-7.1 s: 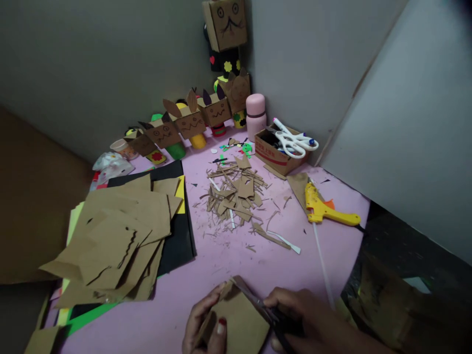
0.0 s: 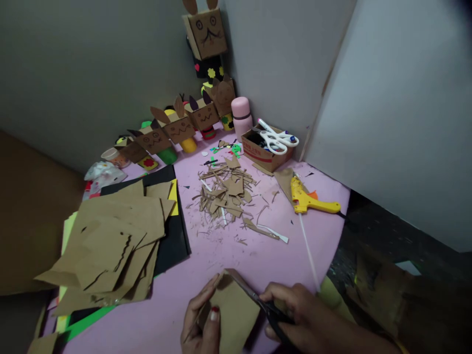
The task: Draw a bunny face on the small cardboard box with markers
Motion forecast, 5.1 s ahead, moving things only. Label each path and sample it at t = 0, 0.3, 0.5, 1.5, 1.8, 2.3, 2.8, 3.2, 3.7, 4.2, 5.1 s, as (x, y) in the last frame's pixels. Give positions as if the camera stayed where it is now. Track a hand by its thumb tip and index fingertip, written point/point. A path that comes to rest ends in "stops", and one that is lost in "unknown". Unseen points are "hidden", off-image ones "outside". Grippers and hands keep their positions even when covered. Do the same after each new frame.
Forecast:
small cardboard box with ears: (231, 313) (231, 313) (228, 317) (215, 311) (206, 305) (208, 307) (203, 307) (197, 306) (218, 292) (223, 277) (225, 276)
black-handled scissors: (267, 309) (274, 312) (276, 310) (268, 304) (272, 312) (269, 316) (268, 316) (248, 269) (241, 271) (245, 276) (256, 253)
left hand: (215, 302)/(214, 290) (212, 306)/(204, 282) outside/(187, 288) (199, 326)/(189, 294) (195, 328)/(168, 284) (215, 323)/(183, 291) unknown
right hand: (270, 341)/(262, 322) (270, 334)/(263, 313) (265, 326)/(259, 301) (256, 325)/(243, 285) (258, 334)/(246, 296) (274, 347)/(252, 323) (267, 350)/(251, 323) (244, 293)/(236, 262) (227, 303)/(232, 244) (234, 298)/(241, 245) (264, 260)/(251, 250)

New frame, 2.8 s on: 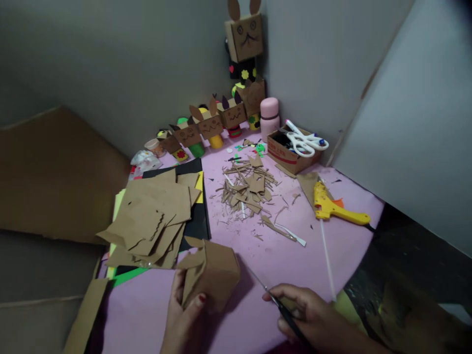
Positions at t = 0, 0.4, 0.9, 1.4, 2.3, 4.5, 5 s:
small cardboard box with ears: (220, 281) (217, 278) (234, 272) (239, 261) (241, 261) hidden hidden
black-handled scissors: (279, 304) (254, 269) (245, 272) (249, 276) (263, 256) (298, 164) (296, 129)
right hand: (275, 333)/(261, 307) (259, 276)/(252, 250) (243, 281)/(250, 233) (248, 281)/(257, 237) (279, 255)/(266, 244) (305, 177)/(302, 163) (295, 139)/(299, 131)

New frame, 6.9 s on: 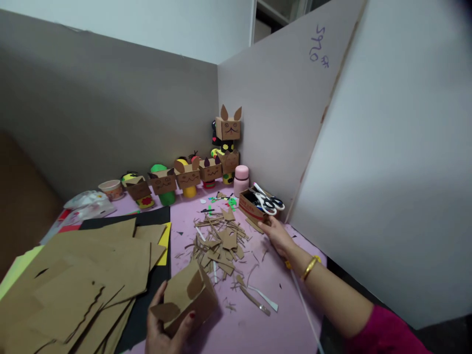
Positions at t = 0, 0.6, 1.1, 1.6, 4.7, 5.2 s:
yellow hot glue gun: (288, 264) (288, 264) (294, 254) (292, 239) stops
cardboard tool tray with red stripe: (254, 209) (247, 202) stops
right hand: (255, 219)/(255, 215) (279, 233)/(281, 222) (289, 270)/(294, 276) (286, 256)/(291, 253) unknown

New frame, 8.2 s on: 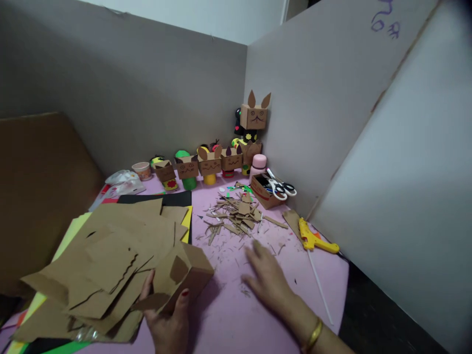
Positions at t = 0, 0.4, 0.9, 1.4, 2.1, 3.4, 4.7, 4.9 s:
small cardboard box with ears: (182, 277) (185, 277) (189, 277) (171, 280) (166, 278) (174, 276) (217, 257) (216, 257)
left hand: (188, 281)/(157, 267) (190, 280)/(155, 266) (194, 280)/(164, 265) (174, 284)/(139, 276) (167, 281)/(132, 274) (177, 280)/(144, 269) (207, 267)/(198, 243) (207, 272)/(196, 244)
right hand: (245, 282)/(241, 255) (257, 234)/(258, 228) (268, 240)/(274, 229) (238, 293)/(228, 274) (223, 296)/(212, 269) (228, 287)/(217, 268) (230, 248)/(224, 230) (228, 253)/(224, 231)

